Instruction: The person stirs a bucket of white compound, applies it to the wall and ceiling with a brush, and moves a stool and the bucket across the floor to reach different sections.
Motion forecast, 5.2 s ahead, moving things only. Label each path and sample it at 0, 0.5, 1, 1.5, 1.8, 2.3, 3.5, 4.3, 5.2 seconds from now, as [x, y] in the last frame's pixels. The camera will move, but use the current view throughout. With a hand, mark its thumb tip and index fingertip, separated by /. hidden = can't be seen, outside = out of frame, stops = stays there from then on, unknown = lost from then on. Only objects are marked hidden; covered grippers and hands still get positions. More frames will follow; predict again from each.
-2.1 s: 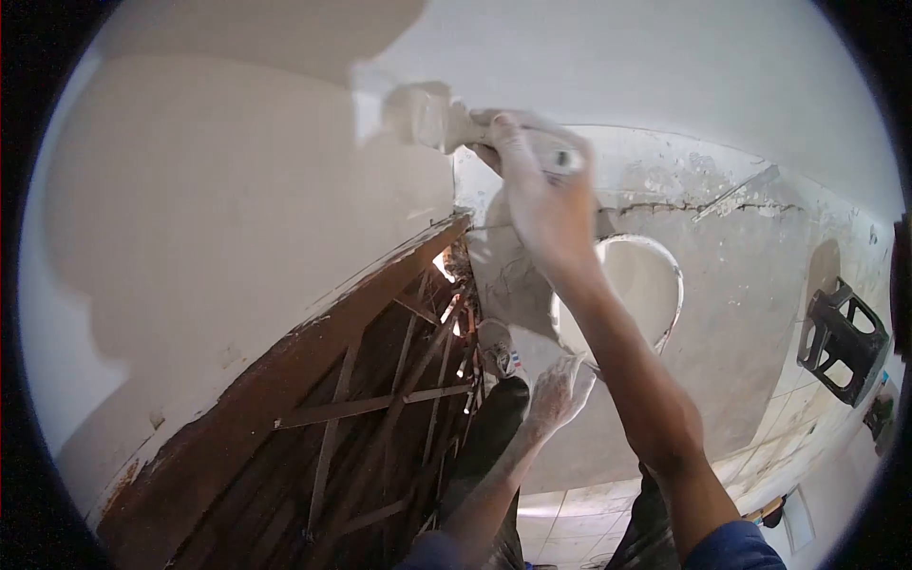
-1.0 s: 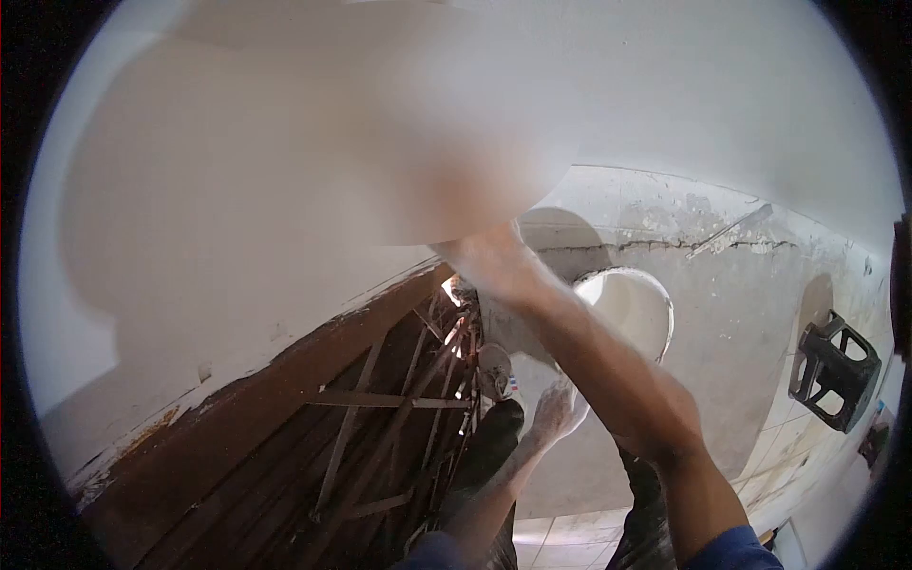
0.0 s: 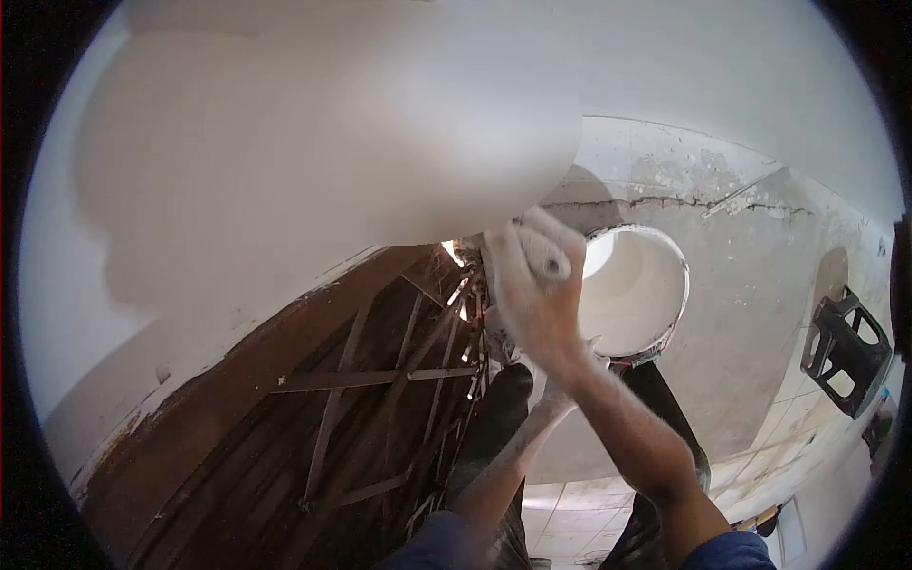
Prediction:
paint-covered flat brush: [530, 248] [326, 270] [408, 194] [446, 248] [329, 282] [372, 150] [136, 451] [445, 202] [429, 224]
left hand: [602, 368]/[595, 344] [605, 366]/[596, 341] [600, 371]/[592, 345] [605, 364]/[598, 339] [604, 362]/[595, 337] [602, 365]/[597, 342] [545, 429]/[533, 405] [557, 399]/[555, 386] [567, 392]/[560, 370]
right hand: [489, 211]/[464, 210] [332, 288]/[325, 283] [415, 181]/[399, 176] [498, 230]/[436, 221] [314, 271]/[306, 272] [386, 128]/[368, 147] [125, 454]/[109, 431] [445, 199]/[436, 203] [450, 215]/[436, 226]

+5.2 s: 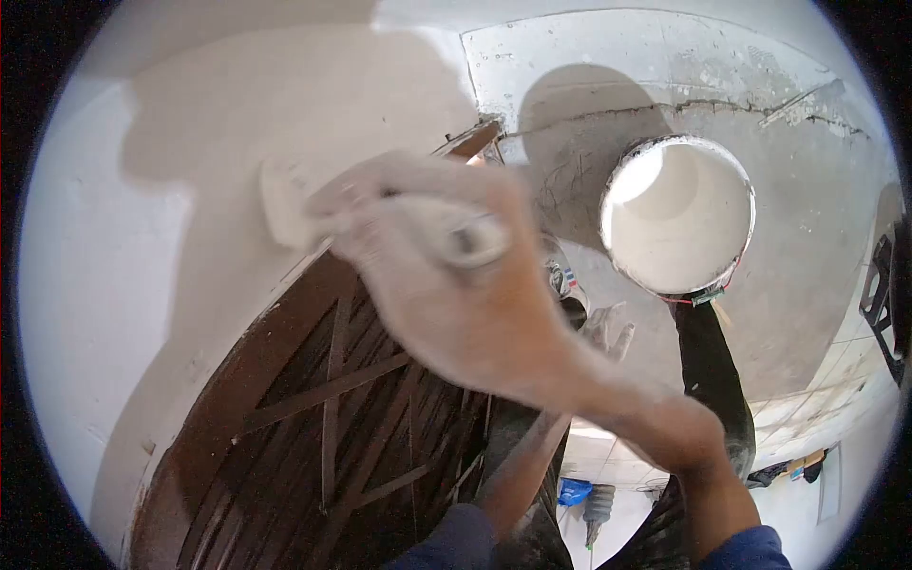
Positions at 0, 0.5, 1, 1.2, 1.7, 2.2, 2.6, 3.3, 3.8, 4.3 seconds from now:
paint-covered flat brush: [342, 217] [364, 195] [369, 168] [186, 368] [166, 448] [218, 174] hidden hidden hidden hidden
left hand: [619, 341]/[611, 314] [625, 331]/[615, 304] [629, 324]/[620, 301] [631, 329]/[620, 307] [633, 364]/[620, 339] [598, 374]/[588, 341] [600, 379]/[587, 348] [600, 368]/[594, 333] [586, 375]/[572, 343] [585, 389]/[571, 356]
right hand: [370, 195]/[357, 214] [356, 188]/[346, 194] [363, 170]/[351, 176] [196, 383]/[179, 377] [154, 446]/[149, 429] [207, 167]/[220, 168] unknown

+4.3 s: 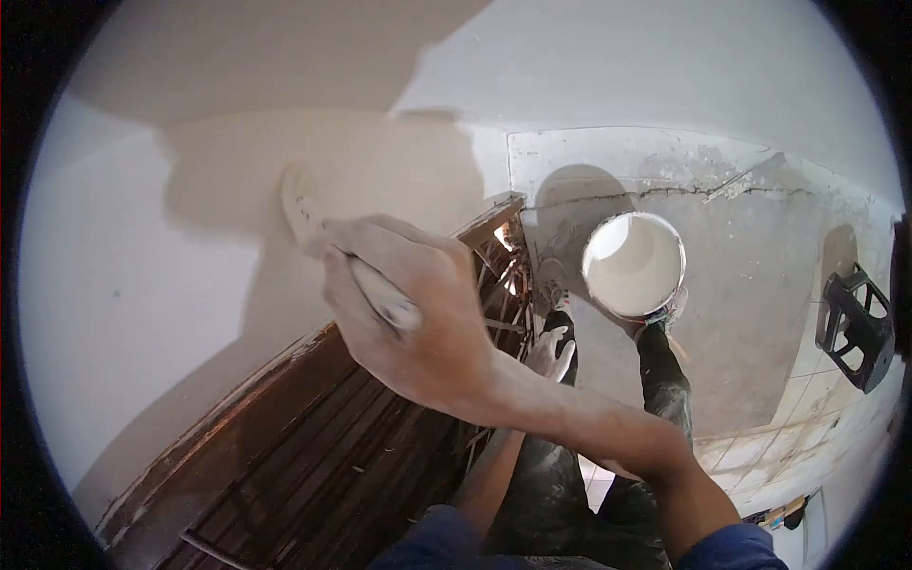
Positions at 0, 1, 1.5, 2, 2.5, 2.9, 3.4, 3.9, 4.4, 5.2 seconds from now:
paint-covered flat brush: [331, 249] [524, 174] [498, 213] [454, 207] [655, 263] [639, 247] [636, 248] [647, 270] [652, 270] [660, 276]
left hand: [571, 344]/[562, 328] [594, 347]/[590, 337] [608, 331]/[603, 319] [606, 338]/[601, 326] [615, 338]/[610, 327] [622, 338]/[617, 325] [625, 338]/[620, 324] [625, 340]/[620, 326] [625, 339]/[618, 327] [602, 332]/[596, 319]
right hand: [343, 259]/[328, 247] [528, 167]/[520, 169] [505, 220]/[500, 207] [448, 215]/[446, 215] [669, 279]/[669, 270] [640, 248]/[641, 242] [639, 248]/[638, 244] [645, 274]/[644, 272] [652, 285]/[653, 273] [665, 285]/[666, 278]

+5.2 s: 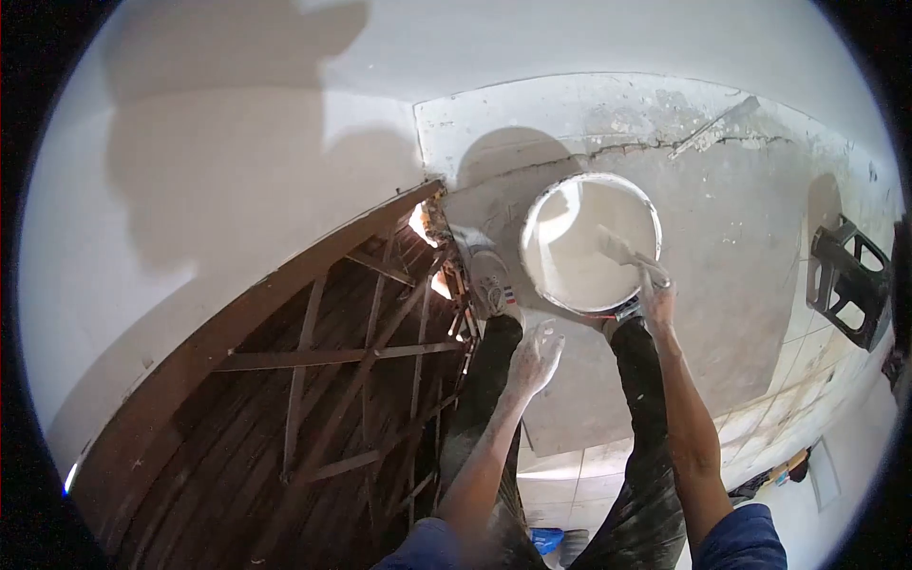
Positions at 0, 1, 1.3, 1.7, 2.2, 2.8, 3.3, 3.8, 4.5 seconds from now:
paint-covered flat brush: [631, 256] [425, 163] [445, 175] [422, 176] [437, 168] [448, 155] [417, 149] [394, 130] [371, 103]
left hand: [560, 342]/[550, 325] [529, 333]/[518, 318] [532, 332]/[520, 323] [536, 341]/[521, 323] [529, 328]/[520, 319] [535, 324]/[527, 313] [546, 321]/[533, 309] [549, 340]/[543, 324] [548, 331]/[543, 318]
right hand: [640, 267]/[639, 257] [427, 165]/[425, 160] [451, 178]/[448, 172] [420, 179]/[415, 173] [442, 168]/[438, 164] [454, 152]/[449, 147] [423, 148]/[416, 141] [398, 128]/[390, 120] [369, 105]/[362, 102]

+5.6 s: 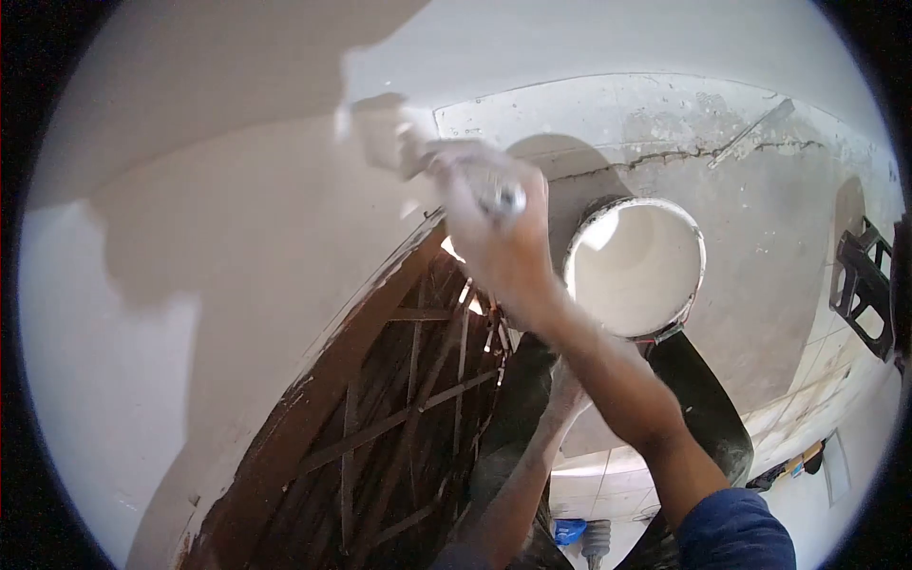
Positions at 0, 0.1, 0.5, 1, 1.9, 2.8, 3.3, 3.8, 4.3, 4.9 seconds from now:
paint-covered flat brush: [425, 157] [444, 151] [329, 238] [357, 205] [104, 504] [103, 267] hidden hidden [121, 403] [184, 432]
left hand: [604, 368]/[599, 351] [603, 369]/[598, 354] [604, 373]/[597, 358] [601, 367]/[592, 351] [579, 402]/[571, 385] [518, 484]/[506, 447] [538, 485]/[527, 449] [528, 493]/[516, 457] [530, 483]/[521, 450] [537, 493]/[525, 463]
right hand: [438, 176]/[425, 163] [445, 146]/[438, 149] [328, 253]/[320, 243] [356, 202]/[345, 201] unknown

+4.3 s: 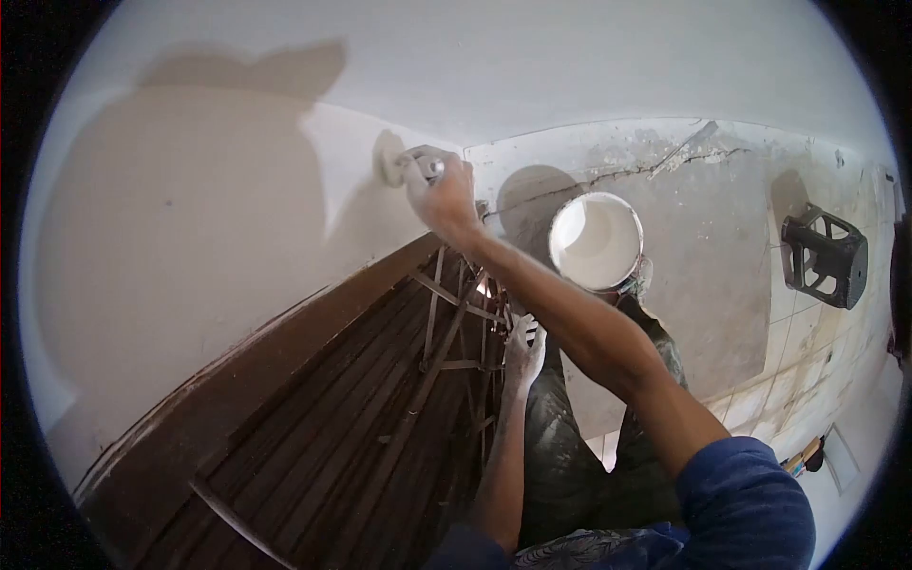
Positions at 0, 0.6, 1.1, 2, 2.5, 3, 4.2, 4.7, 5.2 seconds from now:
paint-covered flat brush: [408, 165] [421, 189] [462, 192] [434, 206] [459, 209] [497, 192] [475, 186] [473, 191] [449, 201]
left hand: [541, 323]/[533, 314] [547, 324]/[536, 316] [556, 317]/[546, 311] [550, 320]/[541, 311] [565, 329]/[550, 310] [562, 314]/[545, 296] [592, 326]/[589, 319] [594, 318]/[589, 310] [598, 310]/[592, 302]
right hand: [407, 159]/[398, 163] [420, 184]/[412, 189] [466, 189]/[453, 189] [438, 203]/[429, 209] [474, 195]/[452, 198] [507, 196]/[493, 202] [474, 182]/[469, 184] [484, 176]/[473, 182] [444, 195]/[441, 205]

